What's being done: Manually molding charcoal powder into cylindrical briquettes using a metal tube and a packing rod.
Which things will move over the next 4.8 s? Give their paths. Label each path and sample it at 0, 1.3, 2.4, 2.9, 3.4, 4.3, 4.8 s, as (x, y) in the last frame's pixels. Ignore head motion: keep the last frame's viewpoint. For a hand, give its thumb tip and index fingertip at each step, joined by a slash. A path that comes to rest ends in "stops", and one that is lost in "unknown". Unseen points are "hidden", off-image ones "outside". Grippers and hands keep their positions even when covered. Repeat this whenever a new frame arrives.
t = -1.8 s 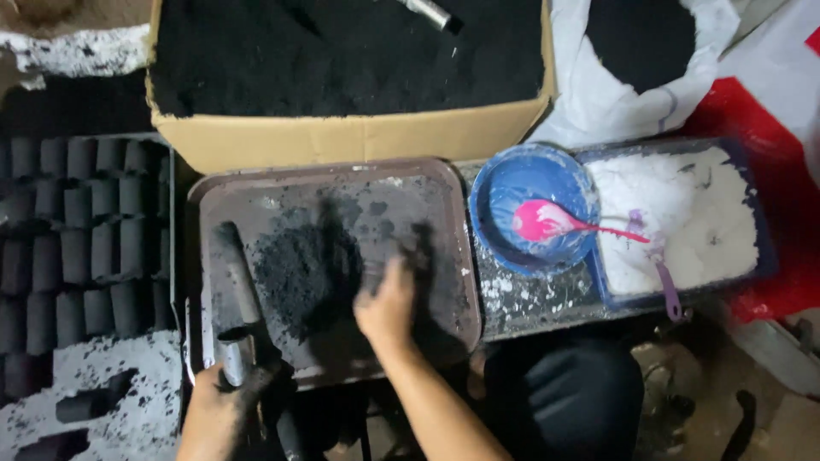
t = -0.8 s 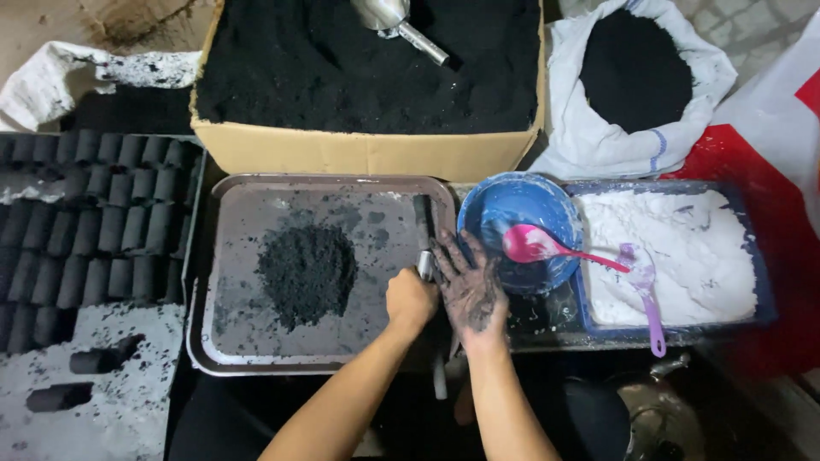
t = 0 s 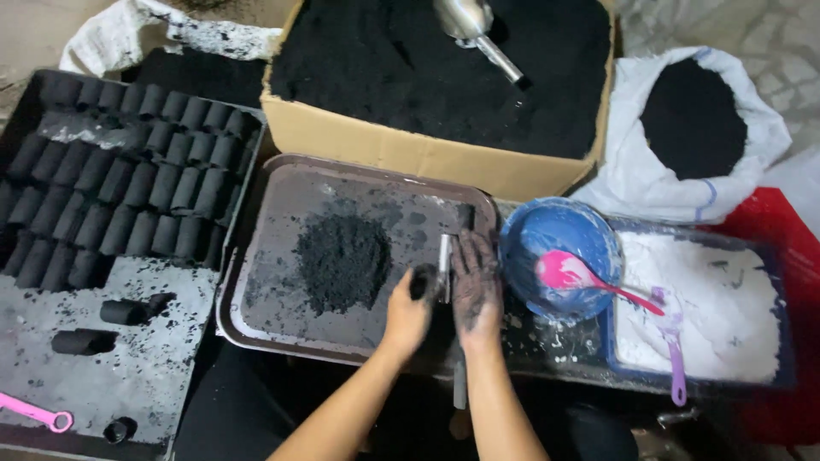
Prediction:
broken charcoal briquette piece: (159, 305) (144, 304) (156, 310) (190, 306) hidden hidden hidden
left hand: (438, 286)/(428, 267) (336, 308)/(333, 286) (322, 347)/(323, 294) unknown
right hand: (490, 264)/(478, 236) (128, 344)/(128, 288) (149, 337)/(121, 313) (196, 329)/(165, 321) (129, 307)/(138, 294) (378, 260)/(364, 240) (343, 270)/(345, 242)

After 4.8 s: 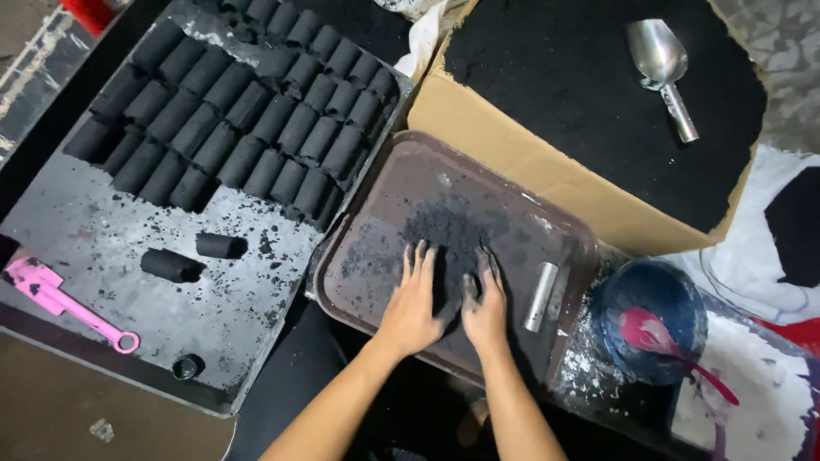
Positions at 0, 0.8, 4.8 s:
thick cylindrical charcoal briquette: outside outside (78, 141)
left hand: (451, 309)/(433, 250) (458, 282)/(433, 224) (111, 181)/(95, 155)
right hand: (465, 278)/(476, 252) (467, 276)/(484, 235) unknown

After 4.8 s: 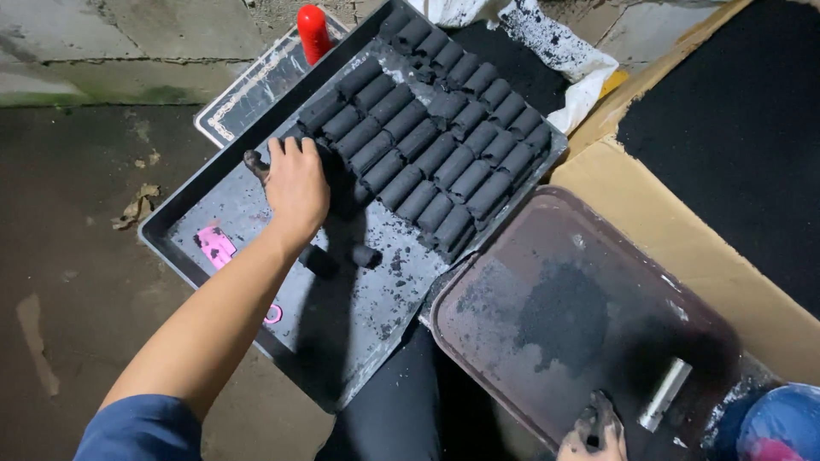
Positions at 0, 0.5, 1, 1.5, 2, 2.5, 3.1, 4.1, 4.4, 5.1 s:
long cylindrical charcoal briquette: (318, 260) (318, 260) (318, 260) (318, 260) (318, 260) (309, 247) (307, 248) (318, 174) stops
left hand: (308, 174)/(306, 152) (308, 157)/(308, 149) (305, 162)/(308, 158) (306, 219)/(318, 176) (288, 273)/(323, 248) (297, 261)/(330, 251) (291, 270)/(309, 253) (310, 197)/(311, 158) (315, 202)/(312, 162) (317, 205)/(312, 156)

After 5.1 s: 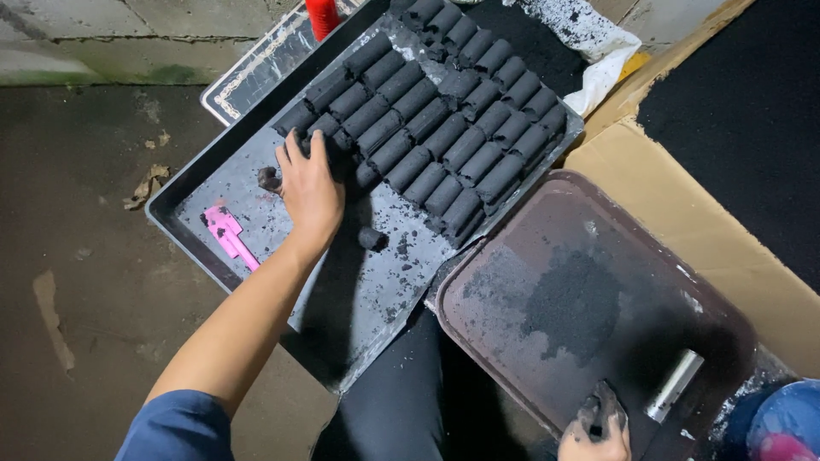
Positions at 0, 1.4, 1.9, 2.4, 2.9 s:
short cylindrical charcoal briquette: (369, 238) (363, 227) (340, 174) (339, 167) (339, 165)
left hand: (320, 186)/(315, 135) (340, 251)/(362, 210) (336, 202)/(333, 157) (343, 195)/(335, 149) (356, 182)/(338, 146)

